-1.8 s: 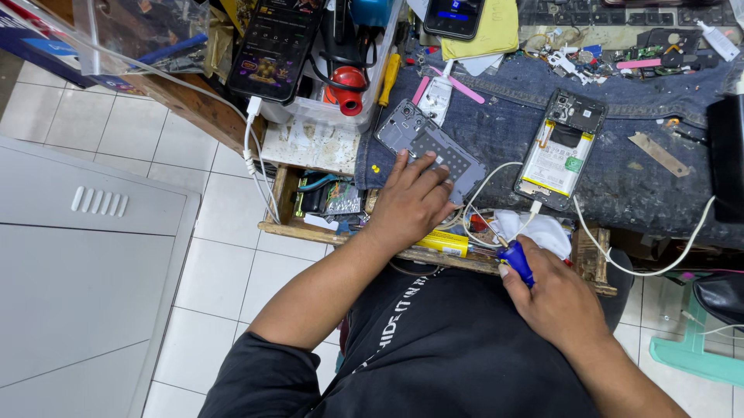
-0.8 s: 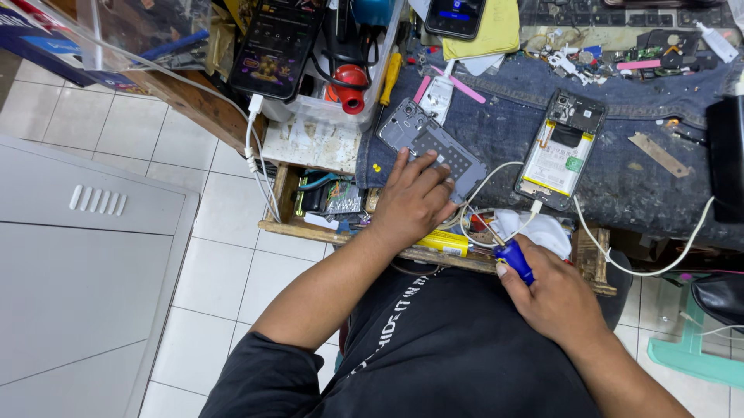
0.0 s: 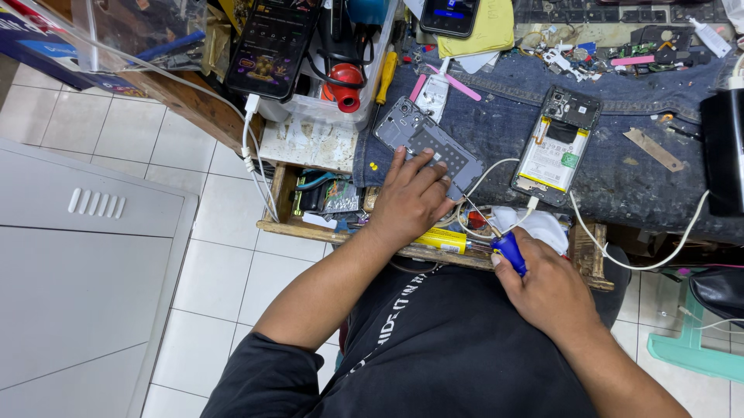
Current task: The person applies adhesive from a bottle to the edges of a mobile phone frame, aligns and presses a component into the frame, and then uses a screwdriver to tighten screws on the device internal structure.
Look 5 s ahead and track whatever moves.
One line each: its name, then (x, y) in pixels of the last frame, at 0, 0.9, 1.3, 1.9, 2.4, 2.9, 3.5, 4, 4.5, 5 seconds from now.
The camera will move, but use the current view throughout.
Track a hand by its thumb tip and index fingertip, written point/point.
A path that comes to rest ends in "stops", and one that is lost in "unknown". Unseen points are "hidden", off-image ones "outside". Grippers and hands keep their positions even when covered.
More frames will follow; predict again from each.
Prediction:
blue rotary tool with metal shaft: (509, 251) (508, 250) (506, 248) (510, 246) (507, 250) (508, 250) (506, 248) (505, 244) (505, 241) (501, 238)
left hand: (451, 204)/(446, 184) (447, 205)/(444, 185) (447, 205)/(444, 185) (446, 205)/(442, 186) (432, 201)/(436, 191) (437, 203)/(439, 195) stops

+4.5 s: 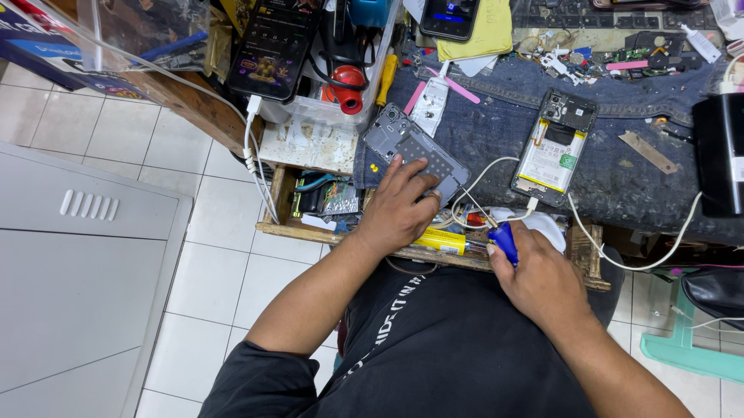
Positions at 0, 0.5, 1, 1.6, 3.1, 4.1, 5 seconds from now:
grey phone back cover frame: (416, 154) (414, 155) (415, 154) (416, 155) (415, 157) (410, 161) (395, 151)
left hand: (434, 206)/(434, 200) (435, 204)/(432, 201) (435, 205)/(435, 201) (435, 206)/(434, 201) (429, 209)/(428, 205) (417, 218)/(418, 212) (378, 213)/(386, 191)
right hand: (494, 249)/(515, 221) (491, 248)/(511, 221) (486, 245)/(507, 218) (484, 243)/(506, 218) (486, 242)/(509, 215) (484, 246)/(505, 217) (501, 263)/(505, 231)

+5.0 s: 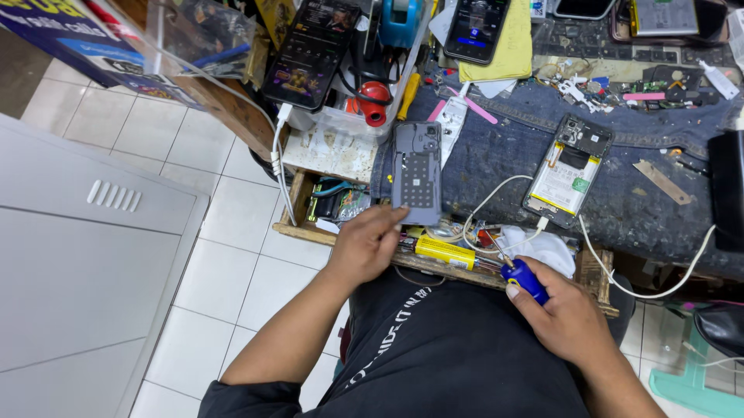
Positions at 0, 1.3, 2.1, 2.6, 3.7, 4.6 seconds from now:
blue rotary tool with metal shaft: (523, 279) (523, 285) (510, 293) stops
grey phone back cover frame: (416, 173) (467, 221) (458, 186) (453, 181) (446, 181) (455, 192)
left hand: (395, 231)/(405, 210) (422, 235)/(446, 204) (422, 218)/(442, 178) (426, 217)/(445, 183) (424, 218)/(439, 181) (429, 226)/(446, 192)
right hand: (513, 289)/(518, 258) (507, 294)/(523, 256) (497, 306)/(507, 264) stops

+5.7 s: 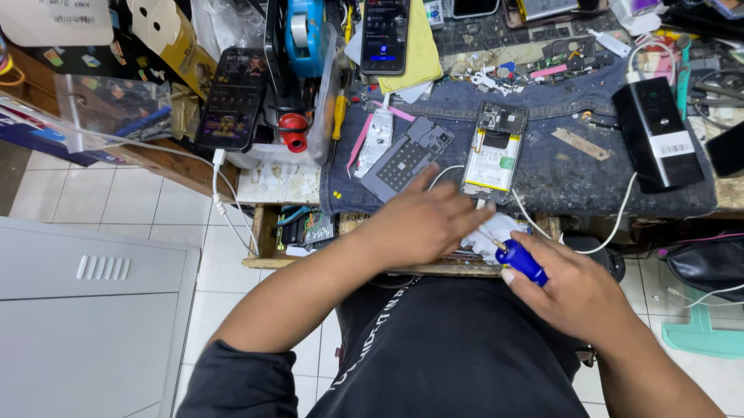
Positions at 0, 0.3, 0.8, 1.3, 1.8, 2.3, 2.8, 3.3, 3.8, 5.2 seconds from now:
blue rotary tool with metal shaft: (521, 261) (527, 302) (515, 339) (585, 385) (564, 314) (558, 348) (548, 364) (652, 296) (652, 268) outside
grey phone back cover frame: (407, 159) (407, 159) (407, 159) (407, 159) (407, 159) (407, 159) (407, 159) (420, 155) (444, 106) (485, 90)
left hand: (457, 243)/(487, 209) (448, 297)/(454, 275) (427, 322)/(425, 303) (343, 265)/(342, 262) (472, 283)/(486, 261) (451, 333)/(446, 312) (332, 269)/(324, 269) (401, 162)/(398, 154) (431, 112)/(424, 105) (407, 195)/(403, 191)
right hand: (509, 276)/(517, 234) (512, 320)/(510, 269) (511, 368)/(504, 316) (573, 412)/(560, 344) (554, 341)/(562, 287) (558, 370)/(541, 314) (574, 374)/(555, 316) (636, 309)/(652, 265) (630, 293)/(642, 255) outside

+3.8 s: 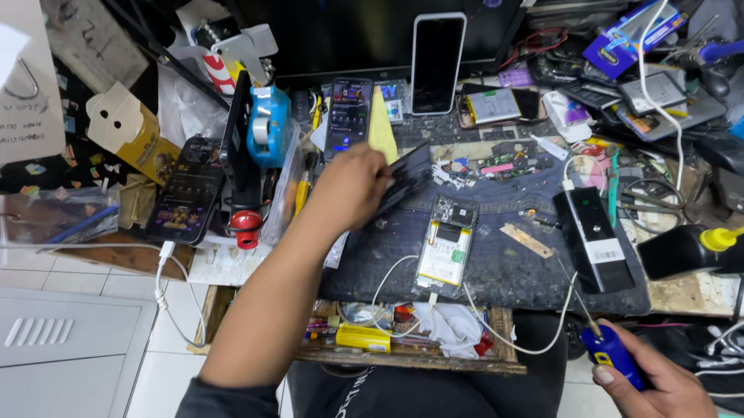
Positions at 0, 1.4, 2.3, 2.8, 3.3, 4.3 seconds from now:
blue rotary tool with metal shaft: (609, 354) outside hidden hidden hidden hidden
grey phone back cover frame: (401, 180) (450, 149) stops
black bottle with yellow cap: (684, 251) (684, 251) outside (636, 150) hidden hidden
left hand: (388, 186)/(381, 179) (364, 270)/(361, 265) (340, 268)/(340, 258) (333, 305)/(339, 290) (319, 320)/(315, 315) (412, 314)/(413, 311)
right hand: (595, 369)/(606, 326) (723, 243)/outside (688, 137)/(736, 114) (621, 172)/(647, 151) (536, 326)/(544, 294) outside/(508, 388)

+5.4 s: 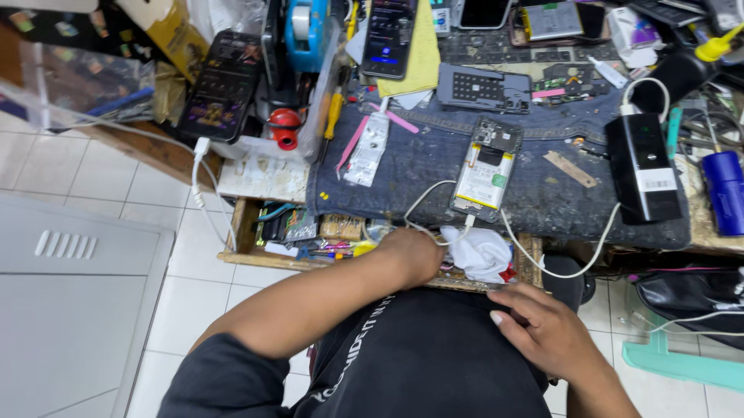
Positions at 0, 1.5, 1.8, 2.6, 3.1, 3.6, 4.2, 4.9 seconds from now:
opened phone with exposed battery: (486, 170) (478, 181) (461, 181) stops
precision screwdriver with red cap: hidden (588, 213) (591, 194) (541, 168) (543, 169) (533, 170) (516, 173) (531, 171)
left hand: (431, 260)/(432, 257) (460, 147)/(502, 139) (418, 179)/(449, 140) (481, 224)/(504, 183) (481, 224)/(504, 184) (480, 224)/(503, 184) (479, 222)/(499, 184) (497, 228)/(501, 178)
right hand: (494, 318)/(492, 295) (579, 215)/(567, 210) (577, 197)/(595, 171) (527, 177)/(570, 140) (528, 177)/(570, 140) (522, 176)/(551, 141) (514, 175)/(513, 149) (524, 171)/(517, 147)

